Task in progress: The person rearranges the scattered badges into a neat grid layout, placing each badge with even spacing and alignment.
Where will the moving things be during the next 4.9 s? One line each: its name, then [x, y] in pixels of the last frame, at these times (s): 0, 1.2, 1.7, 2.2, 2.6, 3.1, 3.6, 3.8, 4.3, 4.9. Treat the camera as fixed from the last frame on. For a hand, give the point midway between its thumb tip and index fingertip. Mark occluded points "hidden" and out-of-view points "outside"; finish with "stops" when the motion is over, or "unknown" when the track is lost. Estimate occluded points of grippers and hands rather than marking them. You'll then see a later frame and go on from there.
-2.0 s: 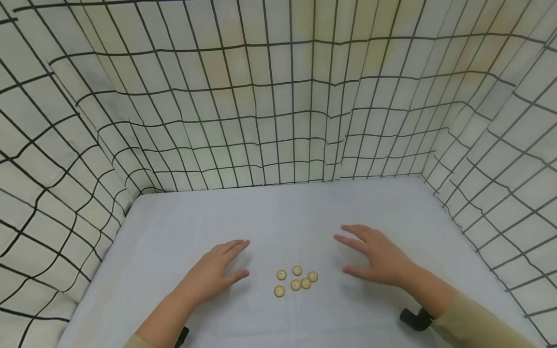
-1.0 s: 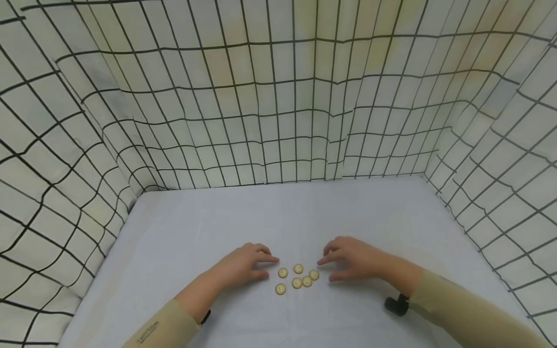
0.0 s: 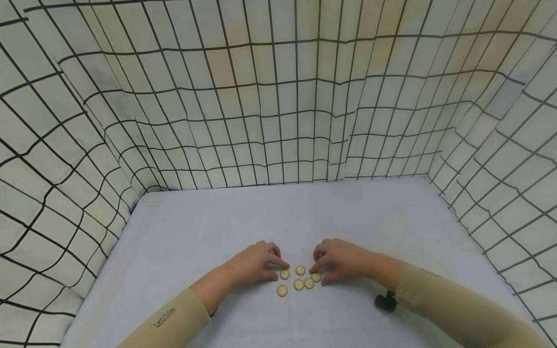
round gold badge: [316, 276] [318, 278] [318, 277] [318, 270] [317, 261] [312, 249] [300, 236] [297, 231] [291, 221] [282, 215]
right hand: [304, 277] [306, 278] [306, 277] [307, 271] [306, 262] [302, 250] [290, 237] [287, 232] [280, 222] [271, 217]

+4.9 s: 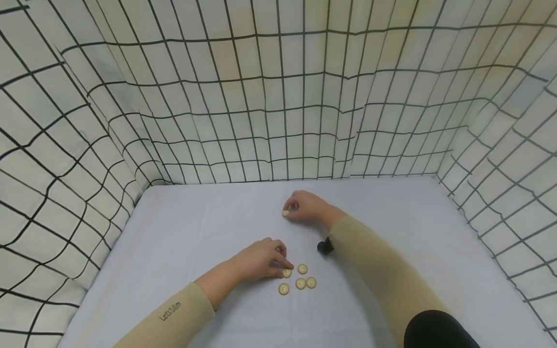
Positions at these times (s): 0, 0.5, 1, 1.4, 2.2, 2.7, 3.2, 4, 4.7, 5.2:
right hand: [275, 214] [273, 214] [274, 213] [274, 211] [283, 218] [287, 227] [295, 241] [298, 258] [293, 268] [291, 269]

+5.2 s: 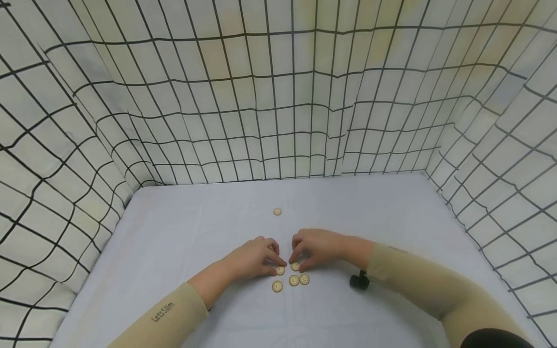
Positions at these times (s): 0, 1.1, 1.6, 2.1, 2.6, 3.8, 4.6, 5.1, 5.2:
round gold badge: [295, 266] [296, 265] [297, 261] [299, 246] [299, 233] [294, 209] stops
right hand: [284, 267] [285, 266] [286, 262] [289, 248] [289, 235] [283, 211] stops

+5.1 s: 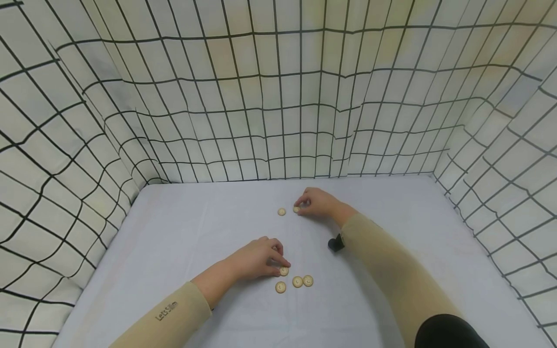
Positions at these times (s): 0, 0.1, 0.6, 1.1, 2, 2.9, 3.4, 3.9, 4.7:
right hand: [286, 210] [286, 210] [286, 209] [289, 211] [294, 222] [300, 247] [302, 262] [301, 271] [297, 280]

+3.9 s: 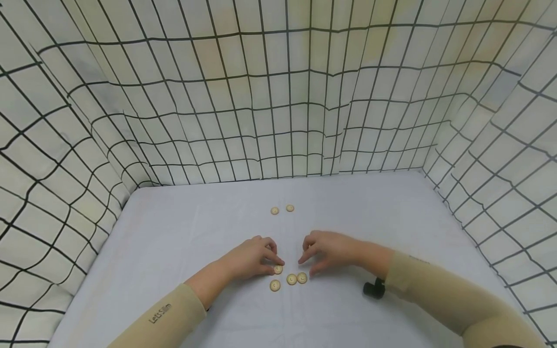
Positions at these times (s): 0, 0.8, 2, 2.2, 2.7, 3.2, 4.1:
round gold badge: [302, 277] [302, 277] [302, 277] [303, 275] [304, 266] [307, 252] [307, 228]
right hand: [294, 269] [291, 278] [292, 277] [292, 276] [293, 268] [297, 253] [296, 230]

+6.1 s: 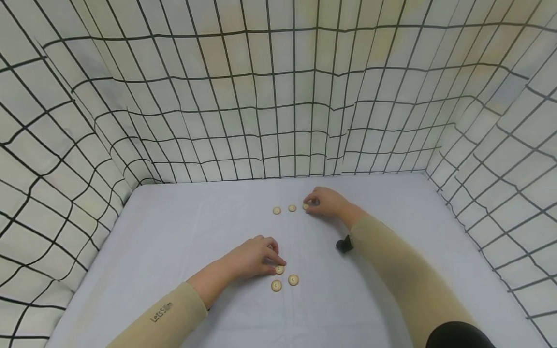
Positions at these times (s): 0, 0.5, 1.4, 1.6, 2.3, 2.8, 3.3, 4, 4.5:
right hand: [294, 207] [294, 207] [293, 219] [294, 225] [290, 247] [285, 263] [283, 273] [282, 281] [283, 281]

